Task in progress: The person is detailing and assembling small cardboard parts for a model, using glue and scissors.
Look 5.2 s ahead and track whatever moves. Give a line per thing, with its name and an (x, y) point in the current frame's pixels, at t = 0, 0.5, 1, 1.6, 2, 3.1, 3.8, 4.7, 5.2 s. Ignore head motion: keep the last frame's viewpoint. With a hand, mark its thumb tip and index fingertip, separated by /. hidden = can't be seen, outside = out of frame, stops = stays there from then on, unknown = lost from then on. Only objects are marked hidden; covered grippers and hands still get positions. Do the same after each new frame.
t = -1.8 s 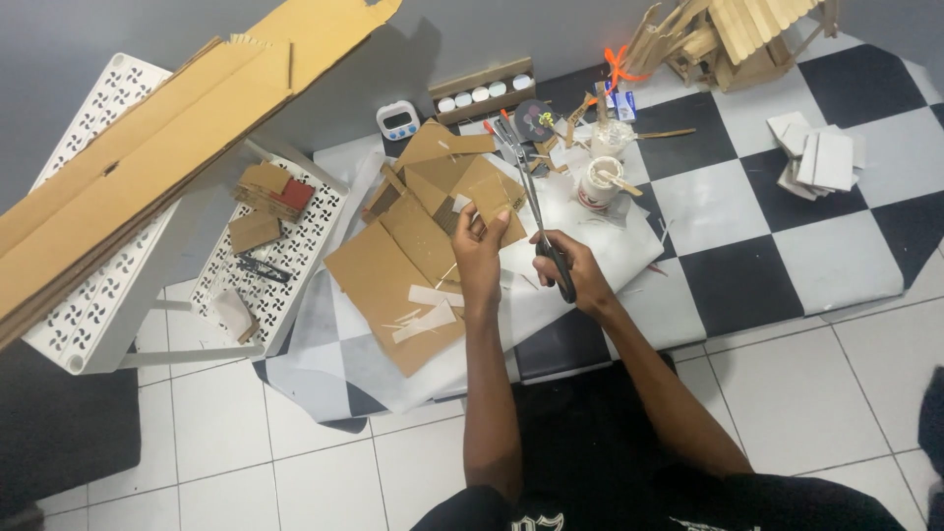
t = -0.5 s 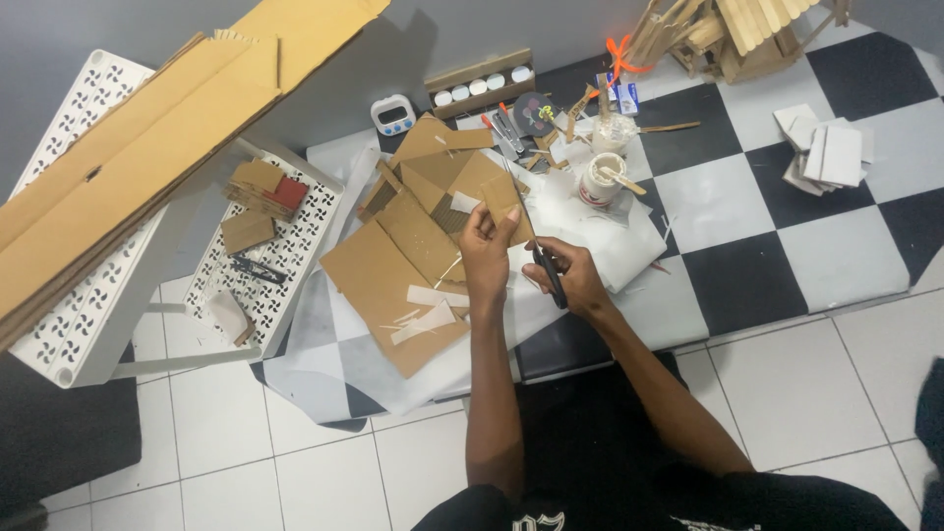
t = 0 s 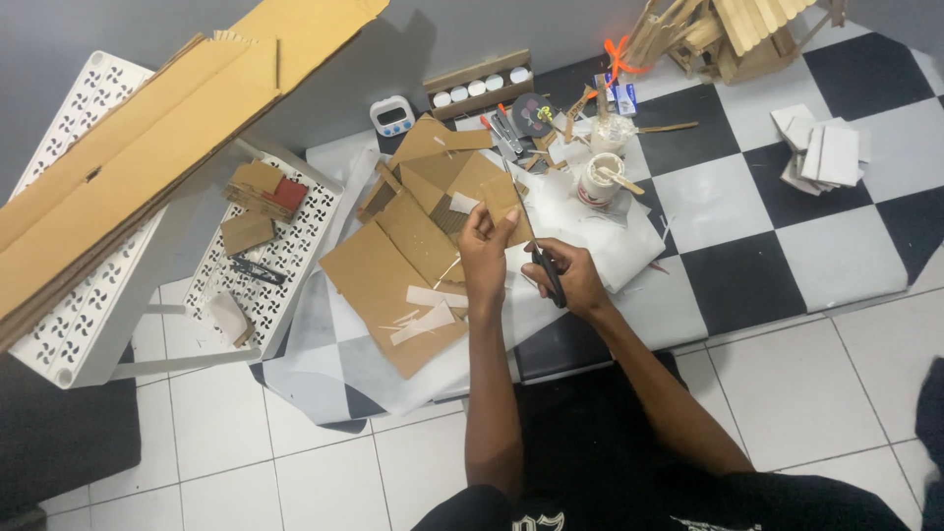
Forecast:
cardboard rectangle with white paper face: (506, 208) (518, 211) (521, 211) (486, 218) (475, 219) (518, 195) (523, 214) (637, 163) (782, 188)
left hand: (515, 215)/(498, 197) (528, 218)/(515, 200) (531, 219)/(518, 200) (488, 223)/(481, 216) (488, 222)/(472, 219) (512, 232)/(517, 195) (517, 224)/(497, 207) (630, 173)/(617, 161) (779, 181)/(765, 172)
right hand: (524, 269)/(525, 251) (530, 260)/(526, 240) (533, 257)/(536, 238) (534, 266)/(533, 237) (525, 280)/(518, 249) (529, 210)/(529, 214) (533, 215)/(526, 199) (668, 166)/(682, 142) (829, 204)/(847, 186)

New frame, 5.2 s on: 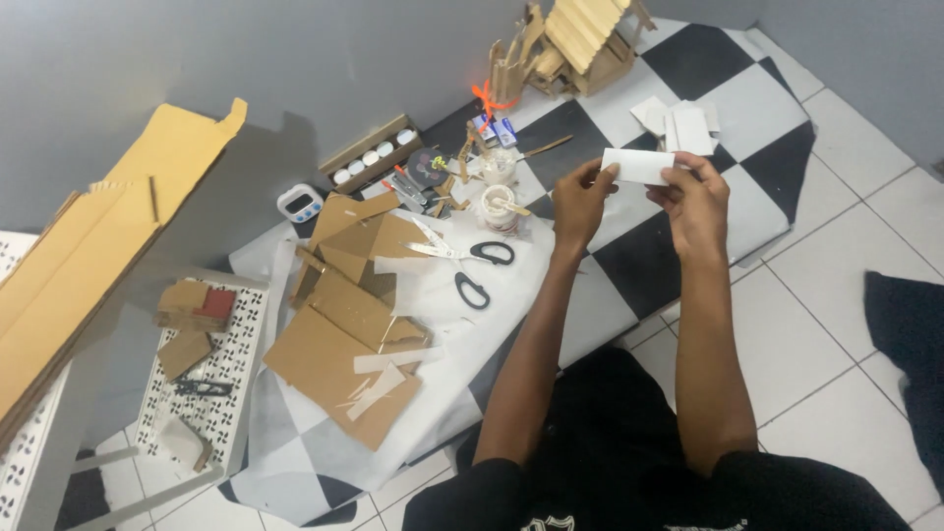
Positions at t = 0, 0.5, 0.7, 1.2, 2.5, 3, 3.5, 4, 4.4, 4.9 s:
cardboard rectangle with white paper face: (637, 167) (705, 136) (701, 136) (671, 122) stops
translucent white paper strip: (406, 267) (406, 267) (406, 267) (406, 267) (406, 267) (406, 267) (421, 225) (391, 196) (363, 192) (353, 191)
left hand: (615, 167)/(606, 161) (648, 150)/(648, 148) (652, 151)/(650, 149) (597, 168)/(627, 170) (346, 266)/(379, 280) (359, 221)/(338, 204) (367, 218)/(361, 220) (357, 221)/(377, 221) (362, 219)/(369, 211) (363, 222)/(355, 212)
right hand: (664, 173)/(674, 154) (705, 157)/(737, 143) (700, 158)/(723, 141) (605, 182)/(617, 158) (436, 296)/(427, 268) (441, 241)/(416, 212) (424, 209)/(413, 207) (375, 157)/(368, 159) (361, 210)/(350, 214) (381, 244)/(370, 244)

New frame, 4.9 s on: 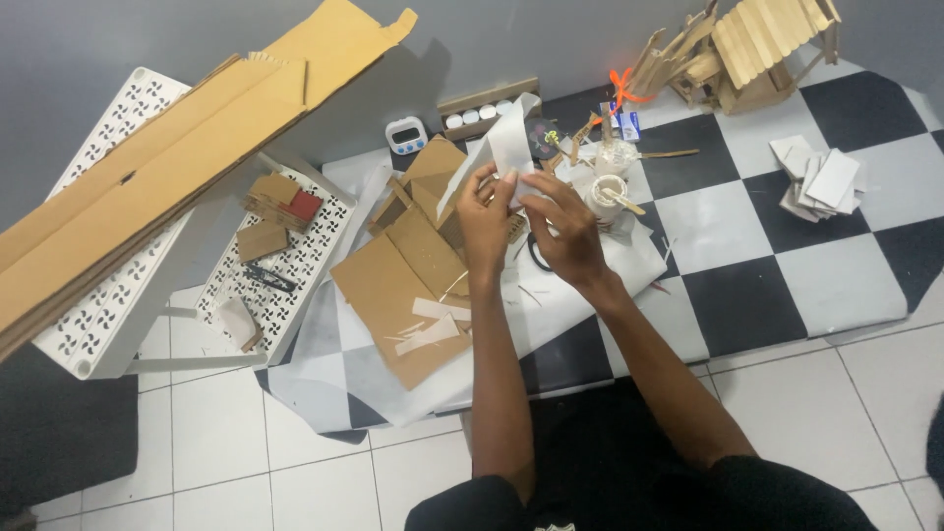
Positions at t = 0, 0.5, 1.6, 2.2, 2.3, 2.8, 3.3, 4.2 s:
small brown cardboard rectangle: (512, 165) (532, 204) (540, 210) (542, 208) (542, 208) (542, 210) (522, 209) (494, 212)
translucent white paper strip: (506, 145) (524, 182) (534, 186) (536, 183) (536, 183) (537, 183) (516, 181) (483, 186)
left hand: (511, 177)/(500, 166) (529, 214)/(522, 207) (531, 217)/(522, 197) (550, 236)/(530, 194) (550, 240)/(529, 196) (548, 239)/(527, 198) (530, 235)/(503, 198) (496, 239)/(473, 200)
right hand: (525, 204)/(517, 200) (545, 213)/(546, 201) (555, 216)/(557, 208) (558, 215)/(560, 206) (560, 216)/(562, 207) (561, 215)/(563, 210) (560, 213)/(555, 212) (540, 265)/(550, 233)

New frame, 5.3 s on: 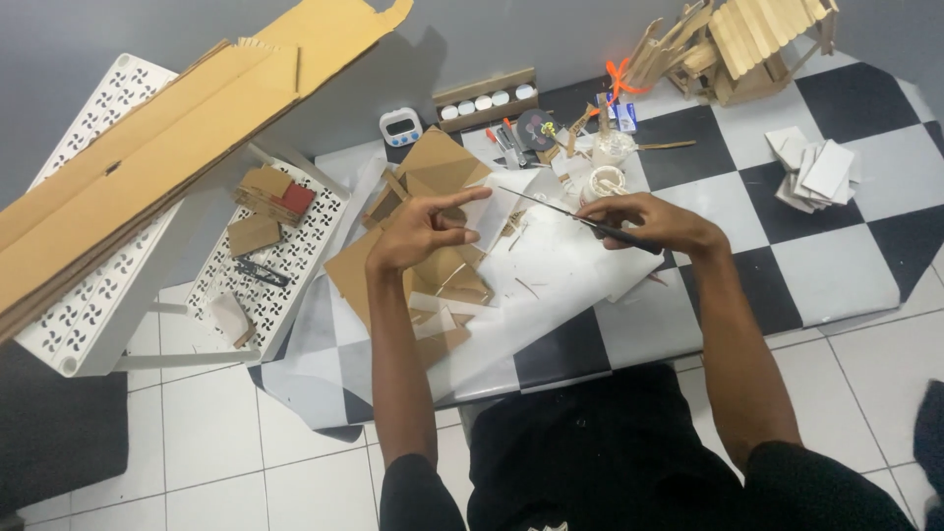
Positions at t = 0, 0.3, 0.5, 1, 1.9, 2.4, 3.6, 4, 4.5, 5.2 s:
black-handled scissors: (578, 218) (575, 212) (574, 216) (573, 217) (563, 218) (561, 218) (530, 242) stops
small brown cardboard rectangle: (484, 218) (489, 218) (489, 219) (489, 217) (487, 215) (488, 213) (483, 200) stops
left hand: (469, 242)/(478, 192) (471, 245)/(482, 197) (475, 242)/(486, 195) (470, 241)/(482, 196) (473, 242)/(484, 191) (473, 239)/(489, 188) (493, 218)/(460, 175) (493, 215)/(456, 176) (491, 215)/(456, 174) (496, 221)/(461, 178)
right hand: (602, 246)/(579, 217) (598, 241)/(579, 212) (592, 245)/(573, 215) (592, 245)/(575, 215) (578, 244)/(559, 220) (576, 245)/(561, 221) (533, 272)/(522, 243) (537, 275)/(524, 246) stops

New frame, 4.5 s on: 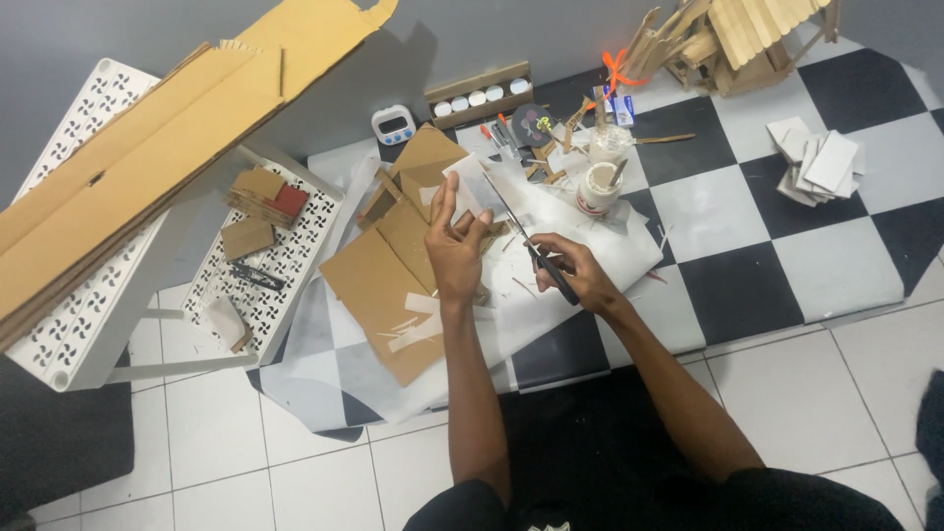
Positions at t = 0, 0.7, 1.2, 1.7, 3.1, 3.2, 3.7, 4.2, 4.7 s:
small brown cardboard rectangle: (476, 198) (479, 203) (490, 202) (490, 203) (480, 208) (473, 215) (500, 220) (478, 215) (460, 116)
translucent white paper strip: (472, 176) (477, 177) (455, 194) stops
left hand: (487, 215)/(450, 175) (492, 221)/(455, 178) (505, 223)/(471, 178) (506, 225)/(471, 179) (491, 229)/(454, 191) (482, 235)/(446, 203) (510, 246)/(487, 229) (495, 238)/(472, 213) (485, 133)/(453, 105)
right hand: (538, 273)/(526, 245) (537, 274)/(529, 246) (536, 263)/(530, 236) (536, 261)/(534, 235) (534, 264)/(536, 233) (543, 258)/(545, 228) (518, 236)/(522, 232) (565, 230)/(567, 236) (617, 165)/(620, 160)

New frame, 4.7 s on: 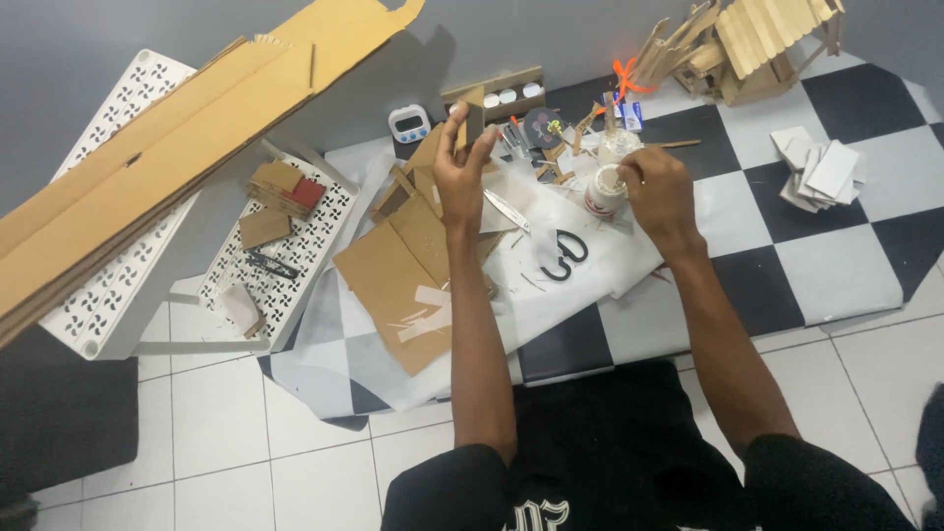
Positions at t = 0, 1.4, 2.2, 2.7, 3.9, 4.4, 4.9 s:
small brown cardboard rectangle: (470, 118) (551, 200) (531, 204) (536, 204) (537, 205) (522, 205) (524, 206)
wooden glue stick: (619, 177) (650, 186) (579, 201) (565, 215) (562, 216) (557, 214) (572, 198)
left hand: (494, 134)/(464, 108) (536, 216)/(543, 218) (523, 218)/(533, 225) (527, 219)/(536, 223) (529, 226)/(535, 220) (519, 225)/(523, 214) (535, 231)/(519, 207)
right hand: (621, 168)/(624, 164) (696, 186)/(695, 185) (619, 217)/(619, 212) (602, 235)/(597, 228) (595, 235)/(589, 227) (591, 236)/(587, 226) (607, 225)/(602, 215)

